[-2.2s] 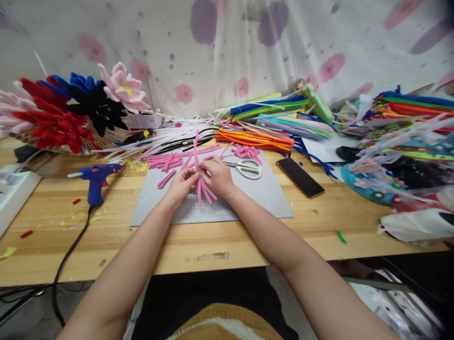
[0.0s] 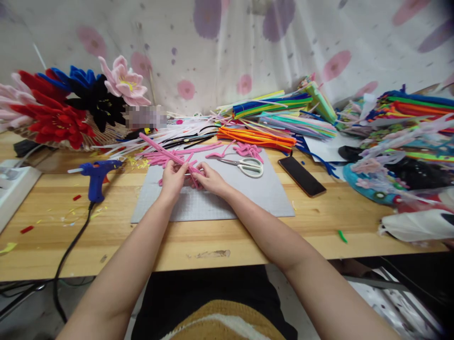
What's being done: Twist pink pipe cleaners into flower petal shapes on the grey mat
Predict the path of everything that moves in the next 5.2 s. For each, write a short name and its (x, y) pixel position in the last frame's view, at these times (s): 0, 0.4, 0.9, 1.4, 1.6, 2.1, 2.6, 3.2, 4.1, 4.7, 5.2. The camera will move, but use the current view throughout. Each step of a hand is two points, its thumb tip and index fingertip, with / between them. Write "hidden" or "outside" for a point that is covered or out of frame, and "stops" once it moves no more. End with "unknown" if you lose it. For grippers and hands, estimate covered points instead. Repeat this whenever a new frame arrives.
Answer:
bunch of pink pipe cleaners: (184, 164) (188, 167) (191, 169) (192, 168) (192, 170) (191, 170) (187, 167) (184, 163) (177, 153) (186, 162) (179, 152)
left hand: (191, 161)/(184, 162) (196, 164)/(188, 163) (201, 171)/(193, 168) (203, 175)/(195, 166) (202, 175)/(195, 166) (202, 175)/(197, 163) (195, 167)/(191, 165) (192, 161)/(189, 163) (169, 131)/(165, 128) (178, 131)/(179, 135) (173, 129)/(170, 127)
right hand: (191, 173)/(194, 174) (198, 174)/(199, 174) (200, 174)/(201, 173) (197, 178)/(200, 175) (201, 175)/(202, 171) (200, 172)/(204, 169) (195, 174)/(200, 174) (192, 167)/(194, 180) (177, 152)/(180, 166) (185, 162)/(189, 169) unknown

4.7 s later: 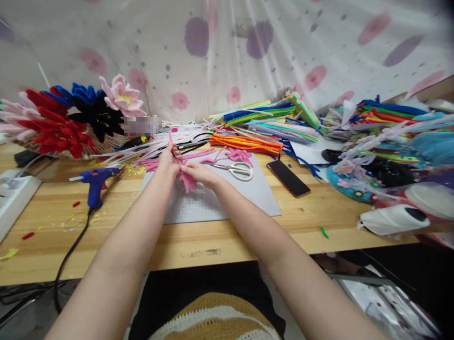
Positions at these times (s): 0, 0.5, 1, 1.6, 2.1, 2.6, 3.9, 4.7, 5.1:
bunch of pink pipe cleaners: (181, 168) (174, 159) (174, 159) (184, 162) (187, 165) (186, 170) (190, 170) (194, 168) (187, 169)
left hand: (172, 139)/(174, 144) (168, 138)/(165, 137) (167, 137)/(164, 136) (172, 138)/(177, 141) (194, 162)/(194, 167) (187, 163)/(192, 167) (188, 173)/(187, 172) (195, 170)/(195, 174) (187, 173)/(186, 172)

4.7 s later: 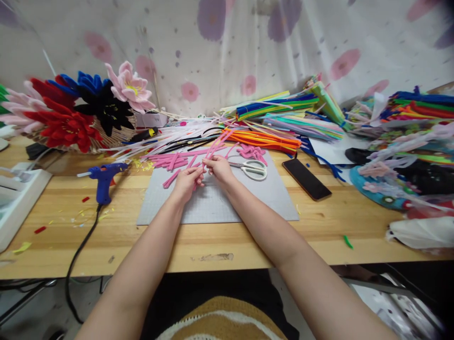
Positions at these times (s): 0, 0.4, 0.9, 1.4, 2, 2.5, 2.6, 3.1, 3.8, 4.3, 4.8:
bunch of pink pipe cleaners: (204, 165) (197, 167) (199, 165) (196, 160) (193, 161) (194, 163) (194, 161) (199, 165) (196, 167) (196, 178) (205, 172)
left hand: (205, 168)/(205, 171) (196, 170)/(195, 169) (199, 171)/(195, 169) (199, 167)/(199, 166) (198, 163)/(199, 167) (195, 167)/(194, 167) (196, 167)/(194, 168) (205, 170)/(204, 172) (197, 163)/(199, 165) (193, 161)/(194, 161) (182, 157)/(185, 156)
right hand: (199, 157)/(207, 164) (199, 165)/(201, 167) (200, 165)/(199, 165) (199, 162)/(199, 164) (200, 150)/(200, 137) (197, 161)/(196, 161) (196, 161)/(197, 161) (202, 164)/(203, 166) (201, 159)/(201, 161) (193, 171)/(192, 174) (201, 167)/(201, 172)

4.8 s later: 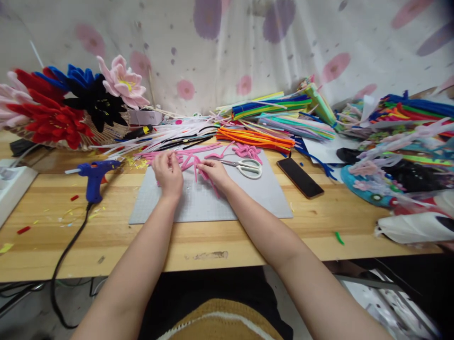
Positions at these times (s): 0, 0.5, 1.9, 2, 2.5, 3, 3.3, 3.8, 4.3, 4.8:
bunch of pink pipe cleaners: (201, 171) (204, 166) (189, 174) (190, 172) (188, 170) (188, 170) (190, 171) (190, 172) (191, 168) (193, 174)
left hand: (177, 155)/(180, 154) (194, 166)/(197, 165) (187, 163)/(184, 168) (187, 160)/(185, 167) (182, 160)/(179, 167) (184, 162)/(182, 166) (183, 155)/(188, 159) (185, 156)/(186, 162) (188, 158)/(190, 164) (194, 165)/(192, 166)
right hand: (197, 166)/(197, 170) (203, 160)/(201, 161) (187, 170)/(188, 178) (187, 170)/(187, 177) (186, 173)/(188, 179) (187, 170)/(191, 180) (190, 171)/(195, 180) (188, 172)/(195, 180) (190, 167)/(193, 177) (192, 169)/(193, 172)

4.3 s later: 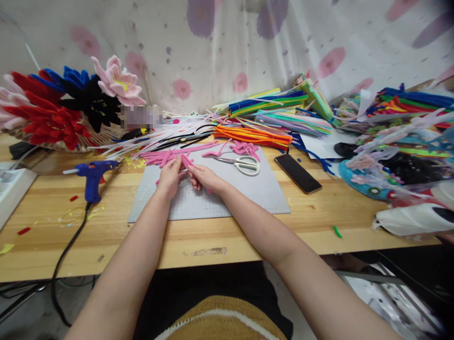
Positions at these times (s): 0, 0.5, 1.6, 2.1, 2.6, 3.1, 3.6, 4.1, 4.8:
bunch of pink pipe cleaners: (188, 166) (190, 172) (188, 173) (189, 173) (188, 173) (187, 171) (190, 174) (197, 180) (202, 173)
left hand: (185, 156)/(188, 162) (191, 163)/(189, 164) (191, 166)/(188, 165) (192, 166)/(189, 165) (192, 166)/(189, 164) (185, 160)/(182, 160) (188, 158)/(194, 158) (200, 168)/(204, 170) (204, 173)/(206, 174)
right hand: (187, 165)/(191, 175) (190, 167)/(191, 170) (191, 168)/(192, 172) (191, 170)/(190, 176) (191, 169)/(192, 172) (191, 164)/(190, 173) (184, 171)/(190, 181) (197, 159)/(201, 166) (199, 164)/(202, 167)

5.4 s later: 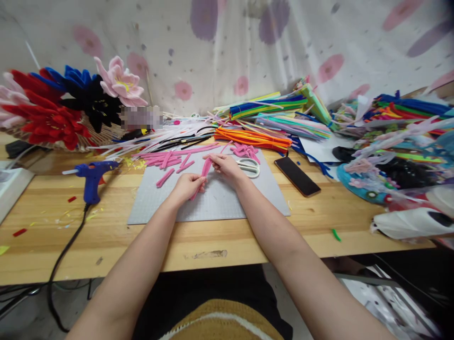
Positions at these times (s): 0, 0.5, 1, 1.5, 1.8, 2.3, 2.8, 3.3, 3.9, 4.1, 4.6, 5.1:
bunch of pink pipe cleaners: (203, 175) (205, 175) (198, 171) (200, 172) (201, 171) (203, 172) (205, 172) (202, 170) (196, 169) (193, 168) (191, 166) (198, 167)
left hand: (207, 178)/(208, 183) (210, 179)/(210, 182) (204, 171)/(204, 173) (204, 174)/(206, 175) (207, 173)/(207, 176) (206, 178)/(203, 181) (199, 170)/(200, 172) (203, 170)/(206, 168) (200, 167)/(198, 169) (198, 167)/(195, 169) (196, 166)/(191, 169) (202, 169)/(198, 173)
right hand: (208, 155)/(204, 159) (208, 154)/(207, 159) (198, 167)/(202, 172) (199, 169)/(202, 171) (199, 168)/(204, 171) (200, 167)/(207, 169) (200, 166)/(207, 168) (198, 165)/(204, 168) (198, 167)/(200, 167) (201, 170)/(207, 171) (199, 165)/(200, 163) (195, 167)/(204, 170)

